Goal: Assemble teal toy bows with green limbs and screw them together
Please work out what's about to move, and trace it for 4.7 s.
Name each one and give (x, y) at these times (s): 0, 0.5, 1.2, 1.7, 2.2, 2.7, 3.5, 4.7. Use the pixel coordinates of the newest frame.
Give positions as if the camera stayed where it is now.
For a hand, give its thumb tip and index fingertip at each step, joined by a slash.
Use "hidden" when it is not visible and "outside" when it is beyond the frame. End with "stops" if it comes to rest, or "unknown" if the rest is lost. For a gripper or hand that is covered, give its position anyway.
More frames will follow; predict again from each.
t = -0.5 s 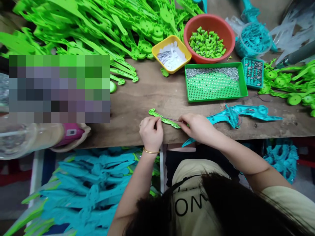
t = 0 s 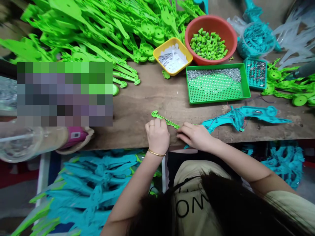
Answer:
left hand: (165, 124)/(167, 121) (168, 127)/(173, 120) (172, 129)/(177, 121) (172, 128)/(177, 123) (172, 124)/(174, 124) (173, 123)/(175, 124) (173, 123)/(176, 124) (182, 137)/(188, 132)
right hand: (178, 135)/(177, 132) (179, 134)/(178, 131) (178, 128)/(177, 128) (182, 127)/(182, 126) (181, 128)/(181, 128) (183, 126)/(184, 127) (181, 127)/(183, 126) (190, 135)/(189, 135)

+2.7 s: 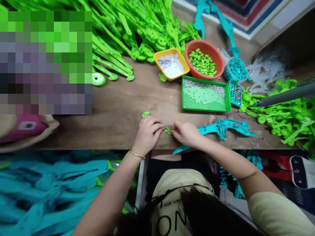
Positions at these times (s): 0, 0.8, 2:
left hand: (164, 127)/(165, 128) (164, 127)/(166, 128) (171, 142)/(178, 137)
right hand: (173, 131)/(173, 132) (171, 131)/(172, 131) (179, 141)/(178, 141)

